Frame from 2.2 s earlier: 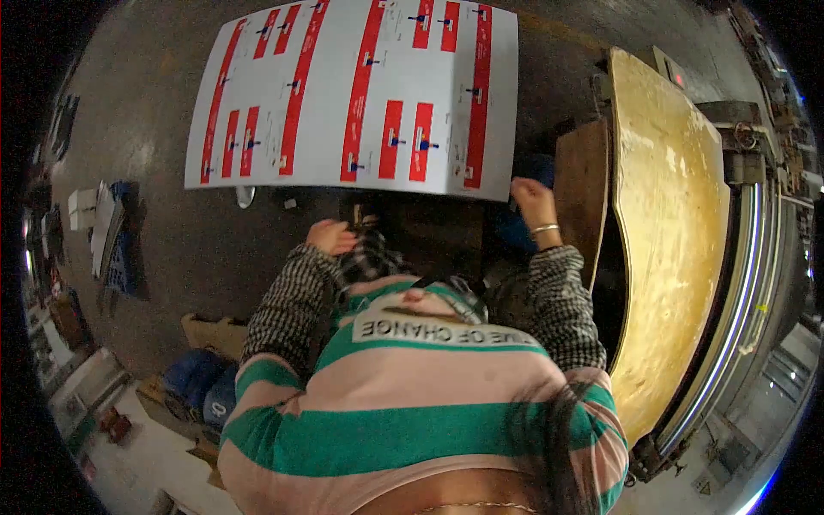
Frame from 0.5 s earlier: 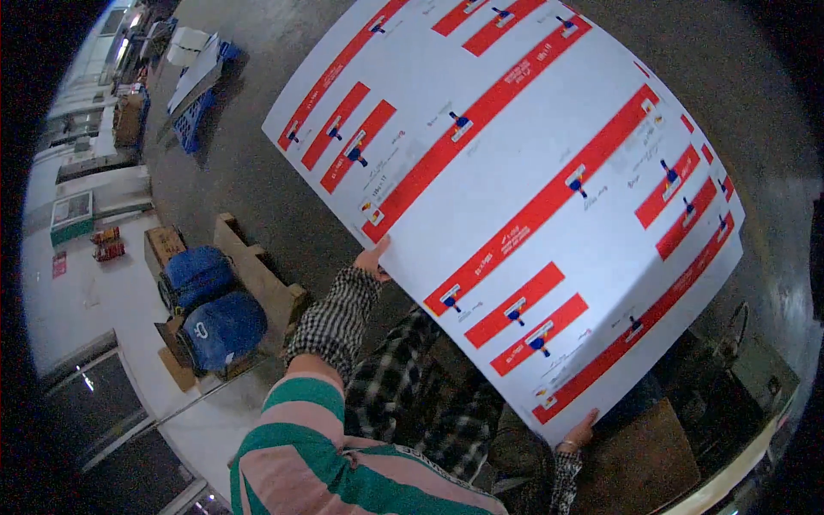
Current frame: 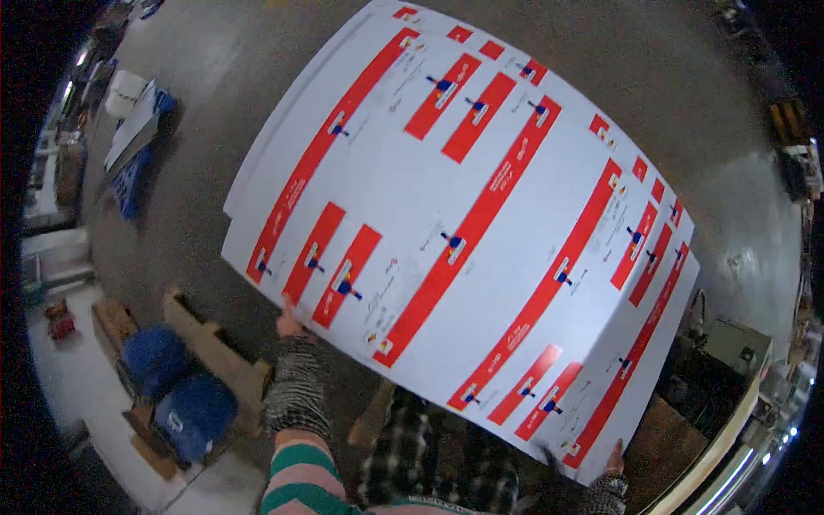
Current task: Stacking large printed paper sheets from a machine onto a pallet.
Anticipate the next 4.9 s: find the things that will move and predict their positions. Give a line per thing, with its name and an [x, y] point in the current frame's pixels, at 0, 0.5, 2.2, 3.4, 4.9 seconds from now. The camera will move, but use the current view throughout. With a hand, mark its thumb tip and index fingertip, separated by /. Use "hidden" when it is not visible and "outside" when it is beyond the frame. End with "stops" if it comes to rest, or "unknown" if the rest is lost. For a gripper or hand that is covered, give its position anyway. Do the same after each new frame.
stack of red and white printed sheets: [470, 251] [513, 281] [309, 362] [508, 290] [555, 364]
left hand: [298, 306]/[290, 306] [279, 273]/[273, 260] outside outside/[562, 7] outside
right hand: [604, 433]/[613, 427] [624, 446]/[613, 467] [336, 496]/[340, 481] [360, 455]/[364, 463] [314, 475]/[322, 468]

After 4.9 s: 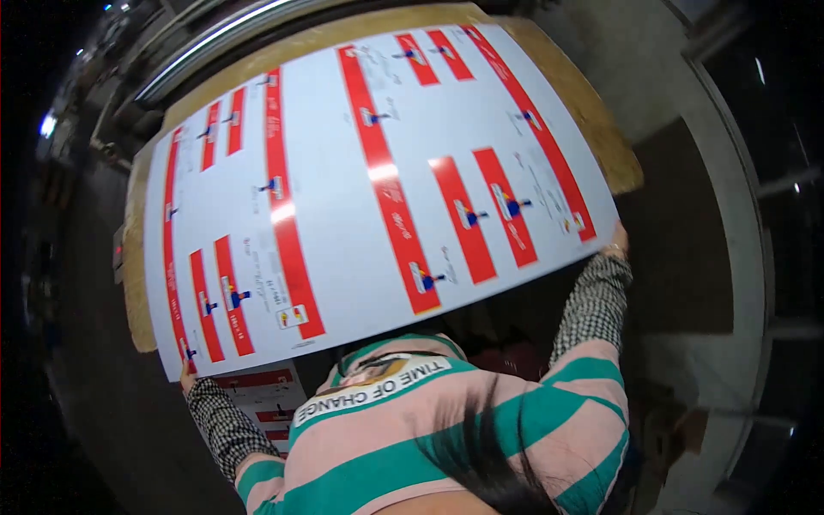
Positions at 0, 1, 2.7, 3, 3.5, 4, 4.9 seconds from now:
stack of red and white printed sheets: [348, 180] [273, 190] [313, 190] [333, 179] [338, 191] [307, 208] [297, 229]
red and white printed sheet: hidden hidden hidden hidden hidden [308, 195] [289, 181]
left hand: [166, 374]/[174, 371] [143, 361]/[143, 366] [315, 338]/[322, 325] [317, 326]/[325, 315] [311, 332]/[315, 320] [306, 330]/[309, 321] [319, 325]/[324, 314]
right hand: [586, 213]/[579, 213] [618, 186]/[611, 179] [601, 196]/[597, 218] [615, 208]/[617, 228] [606, 206]/[597, 226] [412, 248]/[406, 210] [366, 283]/[366, 271]

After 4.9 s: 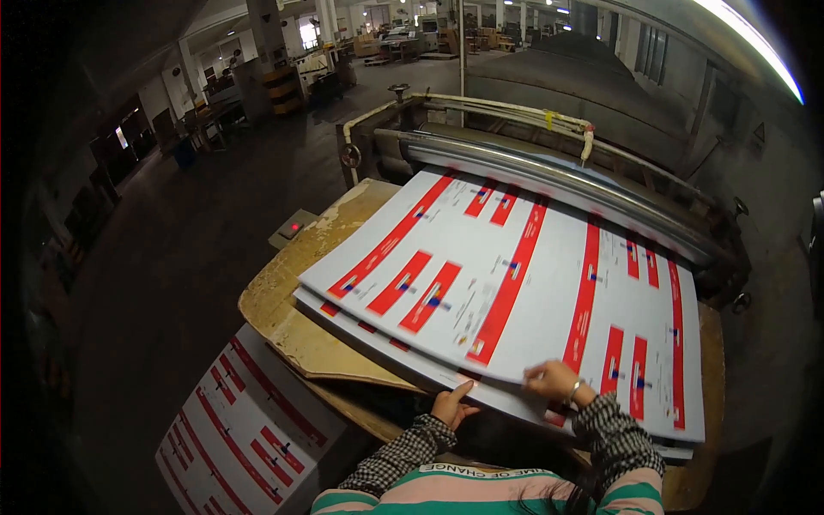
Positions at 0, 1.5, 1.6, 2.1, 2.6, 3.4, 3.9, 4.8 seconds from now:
stack of red and white printed sheets: [515, 315] [538, 328] [524, 348] [528, 336] [528, 344] [528, 330] [529, 341] [514, 340]
red and white printed sheet: hidden [540, 316] [543, 302] [545, 290] [564, 226] hidden hidden hidden
red and white printed sheet: hidden hidden hidden hidden [541, 310] [557, 249] hidden hidden
red and white printed sheet: hidden hidden hidden hidden hidden [528, 335] [550, 289] [560, 275]
left hand: [468, 385]/[474, 383] [470, 397]/[477, 390] [468, 392]/[476, 385] [464, 389]/[472, 386] [466, 392]/[474, 385] [469, 389]/[475, 385] [467, 387]/[471, 381] [466, 430]/[475, 419]
right hand: [528, 385]/[531, 379] [514, 407]/[513, 391] [526, 388]/[524, 384] [517, 381]/[519, 374] [515, 394]/[512, 384] [499, 401]/[503, 373] [524, 394]/[518, 385] [505, 439]/[500, 410]

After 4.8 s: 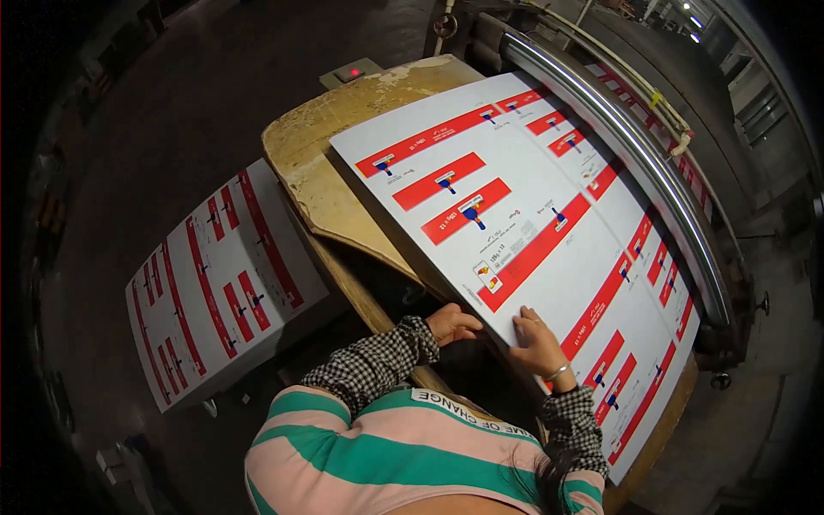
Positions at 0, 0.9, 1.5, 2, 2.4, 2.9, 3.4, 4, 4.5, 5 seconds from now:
stack of red and white printed sheets: [560, 245] [532, 247] [560, 277] [562, 282] [552, 294] [561, 279] [565, 277] [570, 281] [564, 280] [566, 274]
red and white printed sheet: [566, 245] [583, 216] hidden hidden hidden hidden hidden hidden hidden hidden
red and white printed sheet: hidden [522, 268] [597, 254] [608, 224] [608, 224] hidden hidden hidden hidden hidden
red and white printed sheet: hidden hidden hidden [549, 291] [598, 250] [597, 236] [638, 206] hidden hidden hidden
red and white printed sheet: hidden hidden hidden hidden hidden hidden [605, 252] [612, 234] [634, 197] hidden
left hand: [480, 326]/[489, 319] [487, 310]/[492, 306] [473, 317]/[477, 312] [481, 316]/[485, 315] [476, 320]/[481, 313] [478, 317]/[483, 318] [478, 325]/[486, 320] [479, 316]/[485, 318] [481, 320]/[488, 316] [477, 313]/[484, 317]
right hand: [515, 351]/[519, 316] [510, 326]/[525, 297] [527, 346]/[525, 331] [511, 322]/[522, 303] [541, 332]/[538, 325] [526, 325]/[527, 318] [529, 342]/[525, 325] [534, 310]/[542, 300] [539, 333]/[533, 320] [532, 323]/[532, 316]

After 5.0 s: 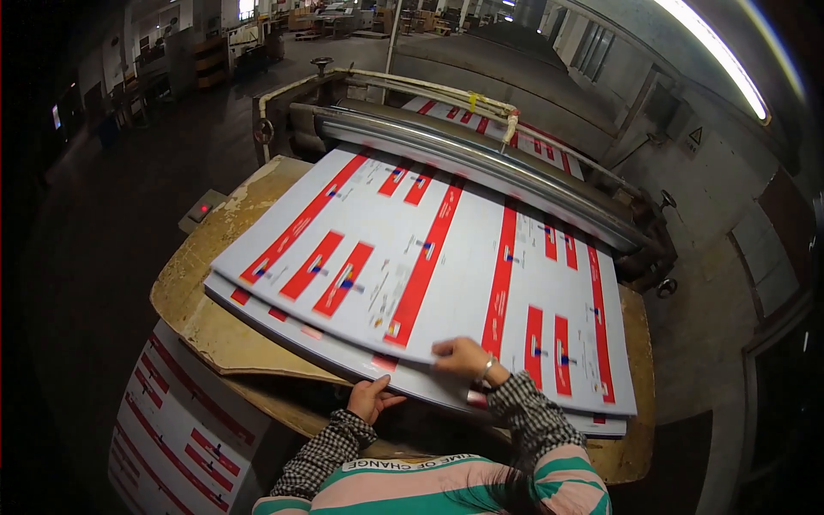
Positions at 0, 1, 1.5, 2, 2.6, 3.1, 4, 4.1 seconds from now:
red and white printed sheet: hidden [457, 274] [474, 211] hidden hidden hidden hidden hidden
red and white printed sheet: hidden hidden [452, 288] [454, 271] [477, 215] hidden hidden hidden
right hand: [438, 363]/[438, 354] [435, 386]/[429, 376] [430, 398]/[416, 369] [436, 395]/[426, 383] [431, 395]/[420, 371] [436, 388]/[426, 376] stops

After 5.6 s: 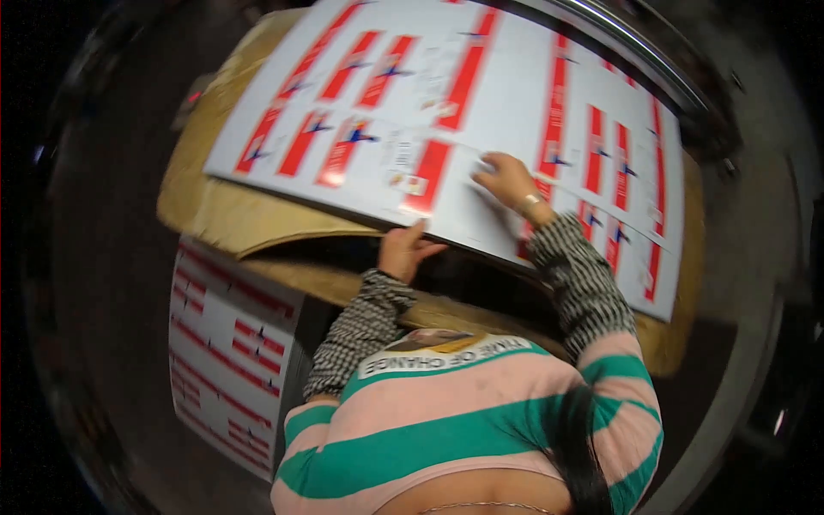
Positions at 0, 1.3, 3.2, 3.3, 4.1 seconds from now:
stack of red and white printed sheets: [470, 167] [426, 216] [445, 229] [448, 224] [482, 217]
left hand: [420, 224]/[430, 226] [416, 287]/[424, 280] [425, 276]/[434, 270] [425, 277]/[434, 270] [404, 288]/[415, 283]
right hand: [475, 184]/[480, 163] [455, 304]/[441, 262] [467, 257]/[474, 232] [461, 260]/[469, 231] [451, 300]/[451, 287]

